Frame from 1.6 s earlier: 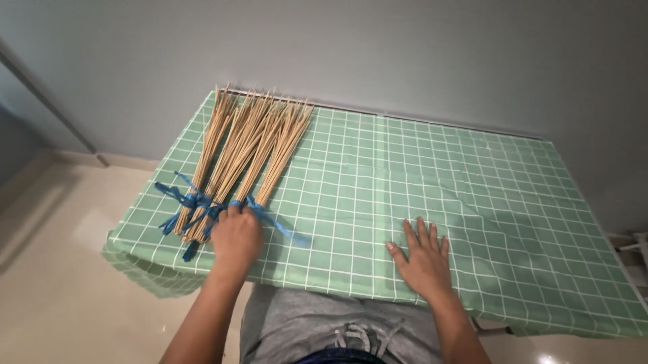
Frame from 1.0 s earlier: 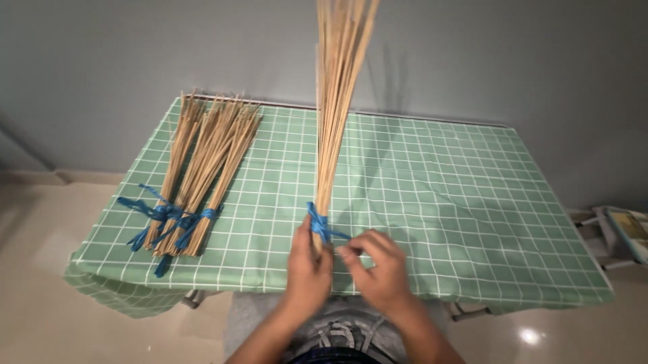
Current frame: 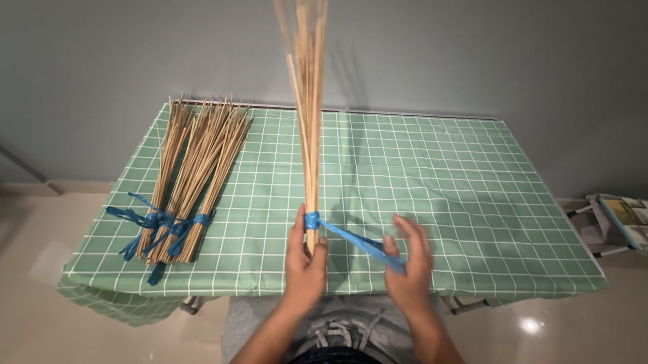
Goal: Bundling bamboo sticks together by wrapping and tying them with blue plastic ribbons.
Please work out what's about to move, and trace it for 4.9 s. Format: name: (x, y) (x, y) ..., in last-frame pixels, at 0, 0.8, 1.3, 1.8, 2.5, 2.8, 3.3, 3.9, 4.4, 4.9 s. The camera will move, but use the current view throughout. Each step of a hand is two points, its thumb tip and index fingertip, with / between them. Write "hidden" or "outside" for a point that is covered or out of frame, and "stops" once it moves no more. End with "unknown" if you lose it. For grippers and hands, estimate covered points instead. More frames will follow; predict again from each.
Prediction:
bundle of bamboo sticks: (310, 136) (338, 155) (349, 172) (347, 173) (334, 172) (321, 171) (356, 167) (354, 163) (355, 170) (343, 176)
blue plastic ribbon: (314, 220) (332, 229) (344, 232) (343, 236) (333, 234) (323, 231) (339, 240) (336, 241) (333, 234) (330, 233)
left hand: (323, 238)/(300, 204) (332, 244)/(319, 217) (341, 247)/(346, 227) (339, 254)/(338, 230) (336, 251)/(322, 224) (325, 245)/(313, 228) (339, 254)/(295, 225) (342, 256)/(284, 227) (327, 249)/(302, 221) (333, 250)/(280, 224)
right hand: (389, 237)/(393, 218) (341, 240)/(338, 225) (365, 234)/(365, 231) (356, 241)/(353, 239) (393, 225)/(390, 223) (394, 225)/(450, 219) (385, 206)/(364, 198) (344, 213)/(344, 211) (348, 231)/(346, 226) (354, 236)/(357, 225)

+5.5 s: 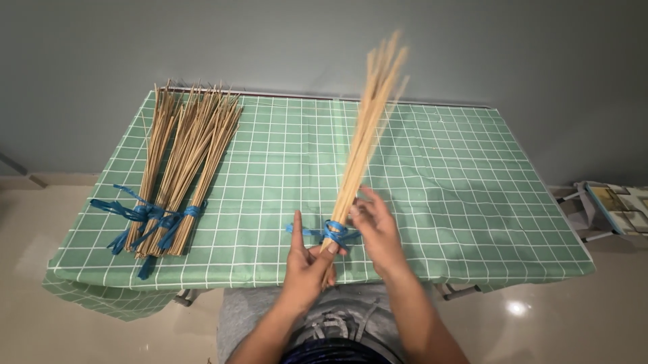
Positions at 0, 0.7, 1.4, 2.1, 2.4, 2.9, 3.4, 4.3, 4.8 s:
bundle of bamboo sticks: (357, 164) (345, 158) (336, 164) (341, 164) (347, 171) (327, 166) (347, 150) (338, 158) (330, 145)
blue plastic ribbon: (335, 232) (326, 228) (320, 226) (322, 222) (322, 227) (311, 226) (321, 230) (312, 228) (310, 228)
left hand: (335, 248)/(293, 213) (328, 245)/(287, 210) (322, 241)/(282, 211) (323, 239)/(294, 213) (325, 243)/(287, 220) (314, 236)/(275, 216) (325, 241)/(283, 218) (315, 234)/(285, 214) (321, 239)/(262, 211)
right hand: (350, 211)/(359, 185) (343, 226)/(342, 231) (342, 225)/(343, 225) (348, 228)/(360, 182) (341, 220)/(337, 216) (358, 222)/(363, 214) (281, 172)/(250, 153) (381, 212)/(374, 210) (381, 203)/(387, 190)

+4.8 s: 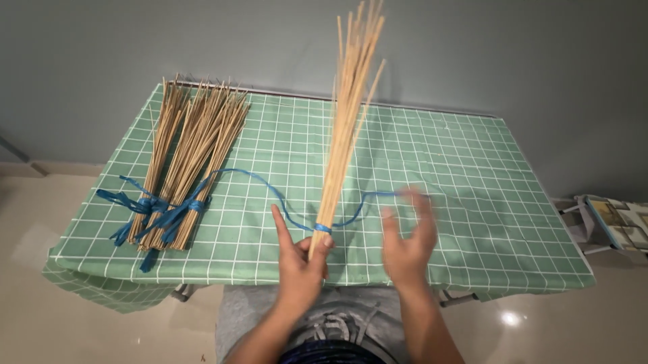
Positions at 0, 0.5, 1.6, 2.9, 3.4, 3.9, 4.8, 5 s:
bundle of bamboo sticks: (341, 147) (345, 145) (357, 163) (226, 120) (354, 147) (394, 141) (369, 134) (384, 134)
blue plastic ribbon: (323, 229) (320, 228) (380, 240) (352, 178) (345, 167) stops
left hand: (328, 240)/(270, 209) (327, 242)/(279, 210) (331, 248)/(289, 207) (236, 201)/(222, 181) (336, 241)/(339, 225) (361, 252)/(352, 214) (355, 226)/(354, 221) (356, 226)/(354, 221)
right hand: (390, 208)/(398, 195) (333, 233)/(331, 223) (388, 236)/(394, 212) (368, 182)/(367, 171) (326, 200)/(324, 186) (347, 202)/(349, 200) (321, 202)/(328, 197) (326, 196)/(333, 189)

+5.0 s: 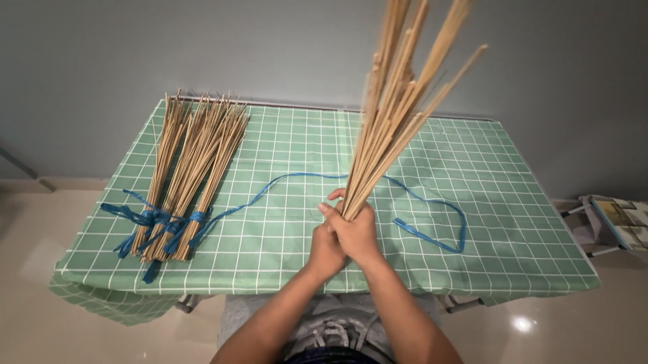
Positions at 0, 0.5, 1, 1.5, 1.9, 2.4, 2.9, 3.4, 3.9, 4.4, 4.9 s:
bundle of bamboo sticks: (377, 142) (372, 137) (410, 145) (528, 180) (506, 181) (470, 185) (472, 187) (468, 201) stops
blue plastic ribbon: (334, 176) (334, 176) (334, 176) (384, 171) (352, 156) (299, 151) (306, 152) (320, 149) (307, 144) stops
bundle of bamboo sticks: (214, 179) (214, 179) (214, 179) (214, 179) (214, 179) (214, 179) (214, 179) (214, 179) (214, 179) (214, 179) (215, 160)
blue plastic ribbon: (195, 217) (195, 217) (195, 217) (195, 217) (195, 217) (195, 217) (195, 217) (195, 217) (195, 217) (195, 217) (212, 191)
left hand: (352, 234)/(351, 228) (362, 230)/(362, 227) (390, 254)/(389, 256) (399, 248)/(410, 239) (335, 202)/(343, 191) (218, 224)/(210, 216) (242, 223)/(238, 214) (250, 227)/(249, 218) (280, 238)/(278, 226) (213, 219)/(210, 216) (200, 188)/(197, 205)
right hand: (320, 205)/(328, 198) (330, 196)/(338, 184) (371, 217)/(365, 223) (493, 224)/(482, 232) (481, 231)/(477, 226) (475, 230)/(485, 231) (478, 225)/(490, 217) (483, 226)/(499, 209) (484, 240)/(487, 245) (458, 250)/(458, 241) (435, 258)/(439, 250)

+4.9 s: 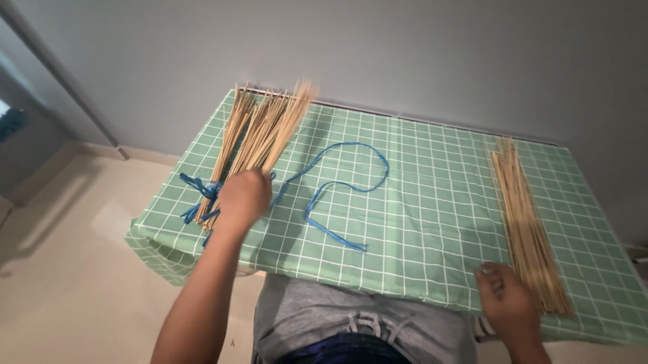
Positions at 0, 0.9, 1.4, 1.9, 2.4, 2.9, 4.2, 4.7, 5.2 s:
bundle of bamboo sticks: (276, 150) (395, 143) (368, 136) (310, 132) (378, 144) (377, 153) (383, 155) (381, 163) (382, 184)
blue plastic ribbon: (269, 177) (376, 214) (372, 208) (334, 194) (366, 219) (371, 224) (372, 227) (373, 233) (377, 237)
left hand: (262, 173)/(257, 187) (371, 207)/(388, 204) (370, 202)/(378, 191) (328, 183)/(332, 167) (354, 203)/(372, 199) (353, 202)/(381, 199) (347, 201)/(380, 204) (361, 214)/(374, 220) (370, 217)/(386, 228)
right hand: (478, 276)/(483, 270) (395, 232)/(389, 220) (398, 244)/(404, 240) (384, 268)/(380, 278) (437, 243)/(431, 226) (431, 232)/(442, 236) (383, 228)/(383, 228) (386, 234)/(382, 230) (387, 239)/(387, 238)

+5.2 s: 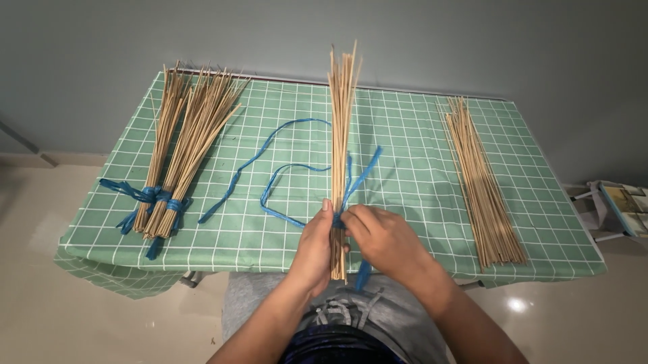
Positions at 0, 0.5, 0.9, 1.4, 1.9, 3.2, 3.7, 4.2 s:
bundle of bamboo sticks: (340, 162) (331, 153) (355, 149) (350, 151) (357, 151) (364, 152) (380, 160) (367, 158)
blue plastic ribbon: (339, 219) (334, 216) (342, 213) (340, 213) (343, 216) (345, 221) (350, 229) (348, 227)
left hand: (326, 202)/(347, 209) (339, 216)/(333, 197) (343, 213)/(345, 196) (339, 213)/(338, 197) (335, 211)/(341, 201) (340, 218)/(341, 209) (341, 217)/(350, 217) (332, 217)/(338, 221)
right hand: (348, 222)/(347, 220) (344, 221)/(346, 221) (347, 218)/(356, 224) (349, 219)/(350, 217) (365, 215)/(353, 208) (356, 222)/(349, 216) (351, 242)/(367, 246) (383, 220)/(387, 222)

